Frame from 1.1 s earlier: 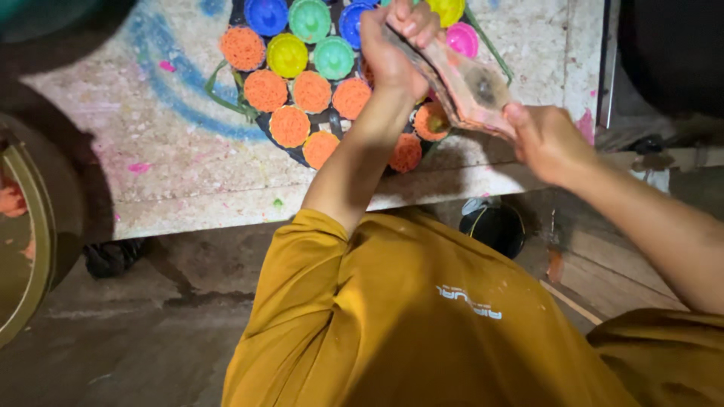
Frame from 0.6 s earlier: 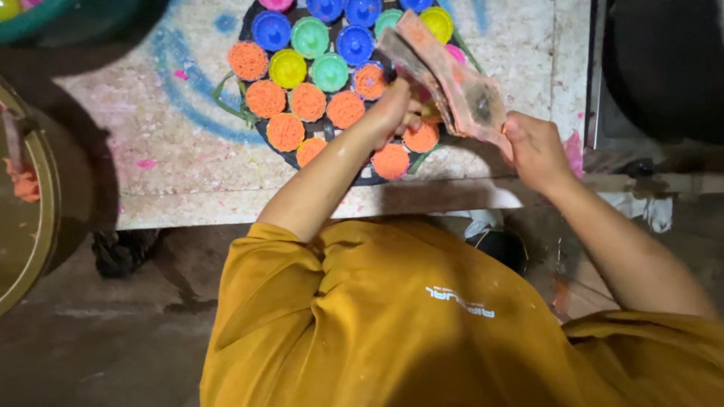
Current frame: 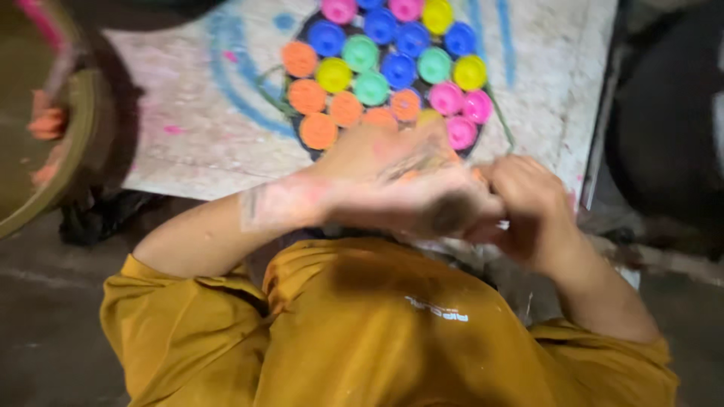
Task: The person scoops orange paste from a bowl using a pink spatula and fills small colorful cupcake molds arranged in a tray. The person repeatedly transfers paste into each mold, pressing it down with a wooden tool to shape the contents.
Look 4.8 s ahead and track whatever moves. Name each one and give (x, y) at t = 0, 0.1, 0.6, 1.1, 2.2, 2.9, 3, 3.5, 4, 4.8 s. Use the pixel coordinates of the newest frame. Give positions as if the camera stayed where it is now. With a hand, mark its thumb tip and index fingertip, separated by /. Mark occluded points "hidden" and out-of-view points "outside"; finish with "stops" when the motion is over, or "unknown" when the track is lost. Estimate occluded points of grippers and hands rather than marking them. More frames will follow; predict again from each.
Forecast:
wooden hinged dough press: (402, 198) (338, 268) outside outside outside outside outside outside outside outside
flat brown wooden stick: (57, 81) (57, 81) (57, 81) (57, 81) (202, 184) (168, 94) (187, 113) (168, 115) (124, 125) (48, 106)
left hand: (424, 211)/(437, 202) (371, 283)/(393, 263) outside/(33, 383) outside (56, 244)/(35, 232) outside outside outside outside outside
right hand: (468, 234)/(489, 188) (413, 290)/(427, 219) outside/(116, 398) outside (52, 240)/(30, 227) outside outside outside outside outside

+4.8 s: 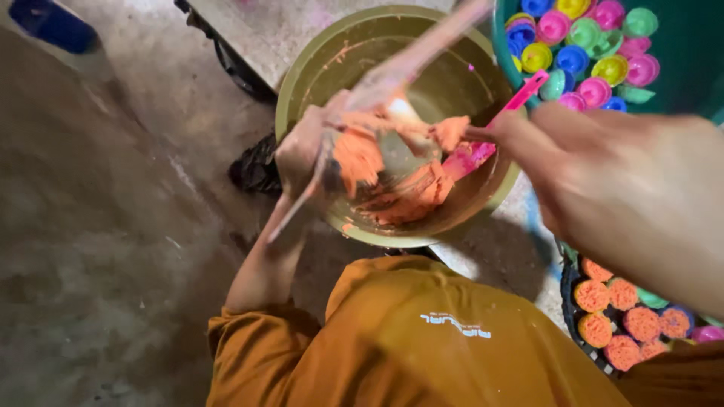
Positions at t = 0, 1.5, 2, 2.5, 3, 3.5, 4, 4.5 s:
wooden hinged dough press: (356, 124) (321, 45) (596, 218) outside outside outside outside outside
flat brown wooden stick: (498, 136) (445, 168) (458, 109) stops
left hand: (353, 123)/(342, 86) (342, 67)/(314, 32) (522, 263)/(544, 250) (677, 385)/(696, 367) outside outside outside (723, 180)/outside
right hand: (550, 173)/(507, 148) (454, 176)/(436, 147) outside/(686, 134) outside outside outside outside/(716, 323) outside/(710, 321)

